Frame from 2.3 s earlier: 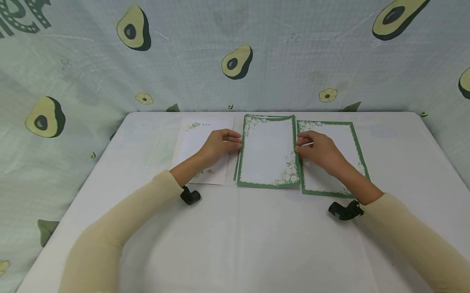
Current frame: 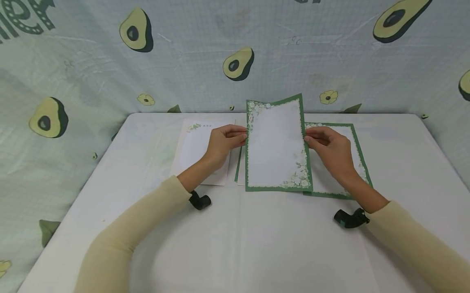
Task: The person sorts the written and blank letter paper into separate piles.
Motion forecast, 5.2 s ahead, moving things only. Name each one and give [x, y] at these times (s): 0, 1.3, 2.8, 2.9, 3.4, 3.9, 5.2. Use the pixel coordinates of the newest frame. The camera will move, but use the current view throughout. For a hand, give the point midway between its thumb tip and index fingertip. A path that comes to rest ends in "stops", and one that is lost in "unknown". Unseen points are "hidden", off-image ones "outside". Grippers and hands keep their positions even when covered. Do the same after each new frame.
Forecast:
green-bordered floral letter paper: [277, 146] [310, 136] [342, 146] [341, 148] [338, 155] [336, 156] [334, 159]
left hand: [244, 133] [272, 125] [304, 131] [303, 133] [303, 140] [300, 143] [287, 134]
right hand: [302, 136] [345, 130] [377, 136] [374, 137] [368, 141] [362, 142] [366, 145]

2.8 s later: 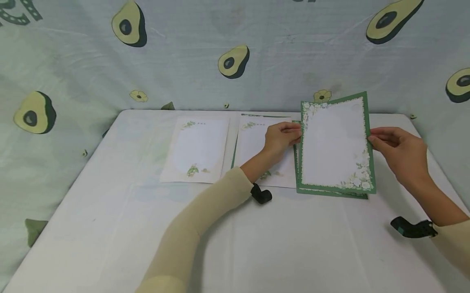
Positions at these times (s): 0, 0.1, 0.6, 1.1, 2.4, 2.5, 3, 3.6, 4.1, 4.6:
green-bordered floral letter paper: [335, 145] [334, 147] [332, 154] [329, 155] stops
left hand: [298, 129] [297, 131] [297, 139] [294, 142] [281, 133] [275, 131] [240, 132] [231, 137] stops
right hand: [369, 136] [366, 137] [360, 140] [354, 142] [358, 144] [355, 145] [315, 151] [293, 151] [292, 148] [291, 147]

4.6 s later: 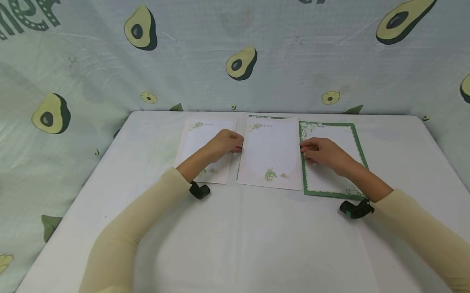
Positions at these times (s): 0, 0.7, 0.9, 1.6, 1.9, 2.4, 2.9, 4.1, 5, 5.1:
pale pink floral letter paper: [271, 151] [270, 152] [270, 152] [270, 154] [273, 154] [274, 148] [268, 140] [250, 132] [218, 127] [215, 128]
left hand: [240, 140] [242, 139] [242, 138] [246, 140] [244, 137] [243, 132] [235, 125] [215, 121] [186, 116] [183, 116]
right hand: [298, 149] [296, 147] [295, 146] [292, 146] [296, 143] [299, 136] [296, 134] [280, 128] [245, 123] [241, 124]

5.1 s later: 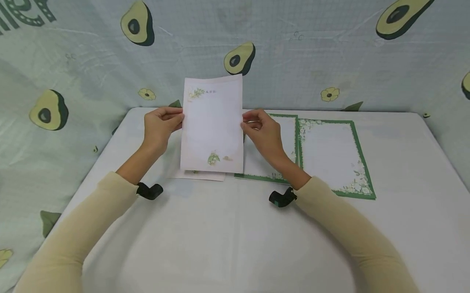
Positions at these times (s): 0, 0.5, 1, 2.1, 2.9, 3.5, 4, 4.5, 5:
pale pink floral letter paper: [212, 125] [205, 135] [201, 137] [203, 146] stops
left hand: [181, 113] [177, 120] [175, 123] [180, 130] [193, 130] [227, 142] [233, 141] [237, 139] [238, 140]
right hand: [239, 121] [229, 128] [223, 129] [224, 135] [231, 137] [270, 153] [298, 147] stops

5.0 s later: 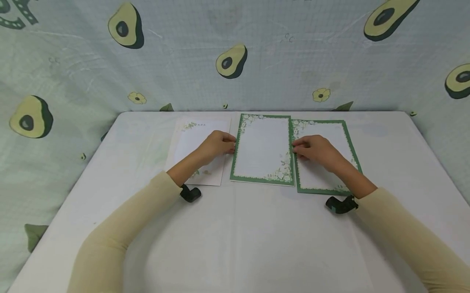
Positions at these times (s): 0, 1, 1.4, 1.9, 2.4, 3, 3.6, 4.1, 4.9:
green-bordered floral letter paper: [264, 148] [264, 150] [263, 151] [263, 151] [265, 147] [268, 137] [272, 135] [278, 134] [295, 130]
left hand: [232, 142] [235, 142] [236, 142] [235, 142] [236, 137] [236, 132] [240, 130] [245, 128] [257, 126]
right hand: [289, 146] [286, 144] [287, 142] [286, 142] [289, 139] [294, 132] [298, 131] [305, 132] [325, 131]

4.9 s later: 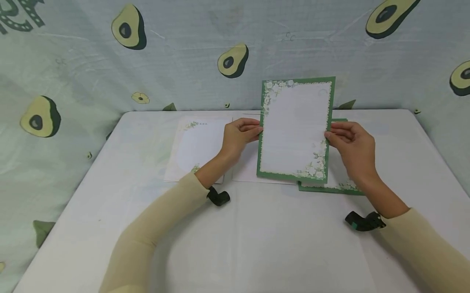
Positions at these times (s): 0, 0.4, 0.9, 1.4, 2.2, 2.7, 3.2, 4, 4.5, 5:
green-bordered floral letter paper: [295, 129] [305, 129] [320, 131] [330, 136] [330, 150] stops
left hand: [258, 126] [268, 125] [281, 128] [291, 135] [293, 146] [293, 144] [292, 143] [268, 133] [235, 133] [232, 139]
right hand: [325, 130] [339, 131] [352, 132] [363, 132] [357, 142] [355, 144] [354, 144] [332, 147] [292, 151] [291, 153]

